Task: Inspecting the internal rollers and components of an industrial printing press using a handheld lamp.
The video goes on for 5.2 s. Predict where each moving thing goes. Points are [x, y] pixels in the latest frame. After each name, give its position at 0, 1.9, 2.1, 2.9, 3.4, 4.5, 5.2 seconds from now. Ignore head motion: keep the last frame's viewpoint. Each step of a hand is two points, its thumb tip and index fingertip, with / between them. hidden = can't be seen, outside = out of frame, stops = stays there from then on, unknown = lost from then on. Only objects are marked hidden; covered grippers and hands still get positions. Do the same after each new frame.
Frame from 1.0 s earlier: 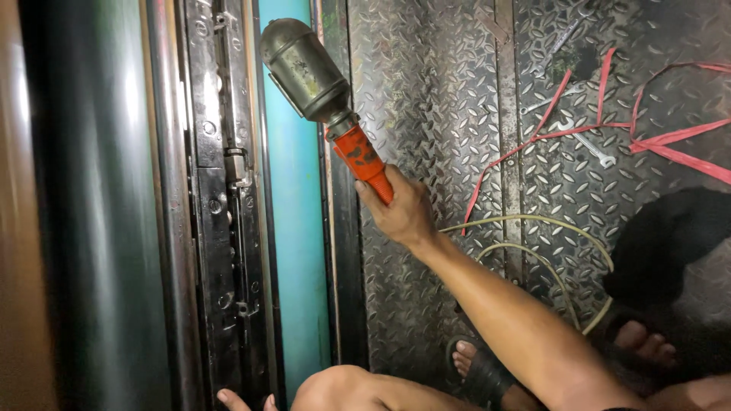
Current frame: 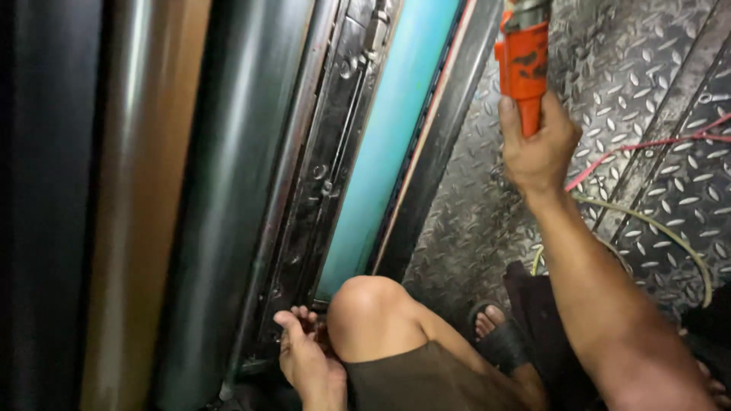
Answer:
work lamp with orange handle and metal shade: [527, 16] outside outside outside outside outside outside
right hand: [507, 103]/[515, 100] [508, 101]/[520, 105] [516, 98]/[529, 104] [537, 91]/[545, 49] [483, 136]/[502, 85] [531, 68]/[547, 53] [532, 68]/[546, 55]

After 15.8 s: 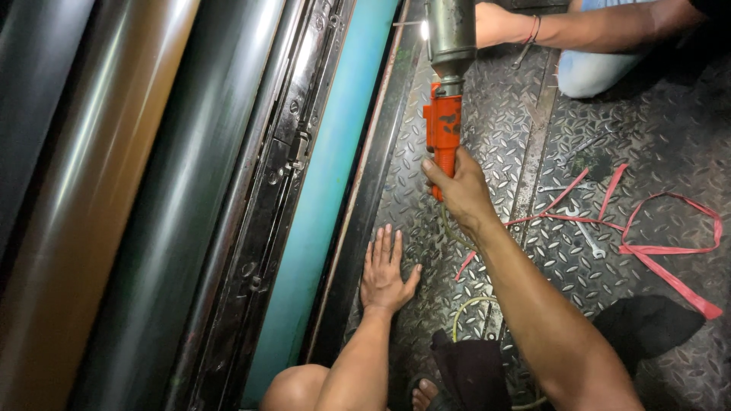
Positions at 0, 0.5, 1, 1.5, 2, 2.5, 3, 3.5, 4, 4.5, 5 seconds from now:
work lamp with orange handle and metal shade: [450, 86] [451, 87] [450, 86] [451, 85] [450, 86] [451, 86] [452, 84] [449, 86] [450, 84] [450, 81] [437, 135]

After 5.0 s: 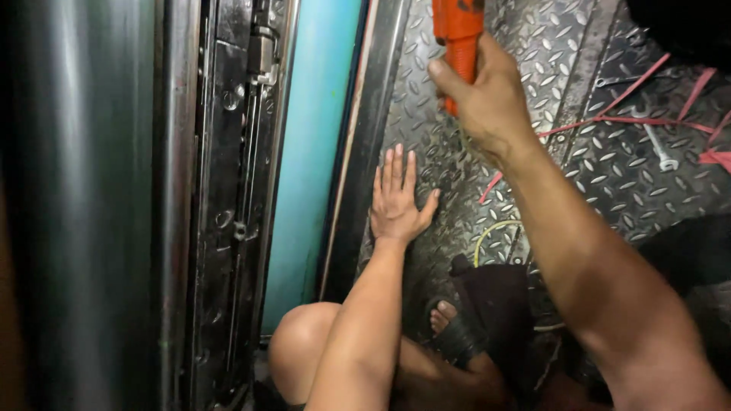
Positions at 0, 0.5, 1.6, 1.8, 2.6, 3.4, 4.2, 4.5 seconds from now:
work lamp with orange handle and metal shade: [459, 16] [450, 32] outside outside stops
right hand: [432, 72]/[441, 41] [431, 78]/[436, 50] [433, 78]/[437, 49] [431, 77]/[446, 51] [431, 78]/[448, 51] [432, 80]/[446, 54] stops

